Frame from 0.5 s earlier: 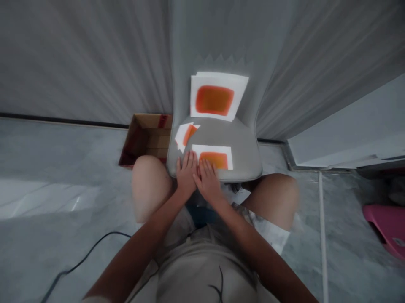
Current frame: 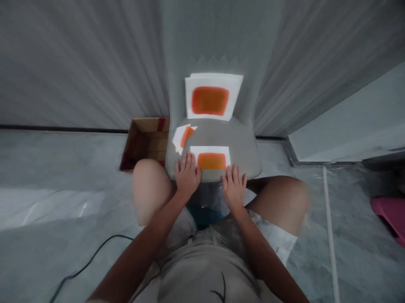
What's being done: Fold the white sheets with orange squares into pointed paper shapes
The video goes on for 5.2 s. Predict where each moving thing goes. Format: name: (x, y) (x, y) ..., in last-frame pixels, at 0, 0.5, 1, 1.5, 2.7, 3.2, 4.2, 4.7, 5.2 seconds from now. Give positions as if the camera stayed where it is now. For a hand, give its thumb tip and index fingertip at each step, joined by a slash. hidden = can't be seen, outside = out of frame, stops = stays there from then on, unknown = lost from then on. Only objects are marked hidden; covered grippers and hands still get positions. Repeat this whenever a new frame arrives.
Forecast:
folded white sheet with orange square: (210, 158) (210, 158) (210, 158) (210, 158) (210, 158) (210, 158) (210, 158) (217, 148) (221, 135)
left hand: (198, 167)/(195, 153) (217, 179)/(225, 166) (195, 176)/(193, 161) (192, 172)/(192, 158) (201, 183)/(200, 168) (202, 182)/(202, 169) (195, 161)/(188, 163) (199, 153)/(195, 155) (206, 138)/(201, 132)
right hand: (224, 177)/(229, 166) (223, 176)/(226, 165) (224, 175)/(227, 165) (219, 175)/(227, 165) (215, 175)/(220, 164) (224, 175)/(226, 165) (228, 156)/(232, 153) (231, 144)/(233, 144) (235, 133)/(237, 131)

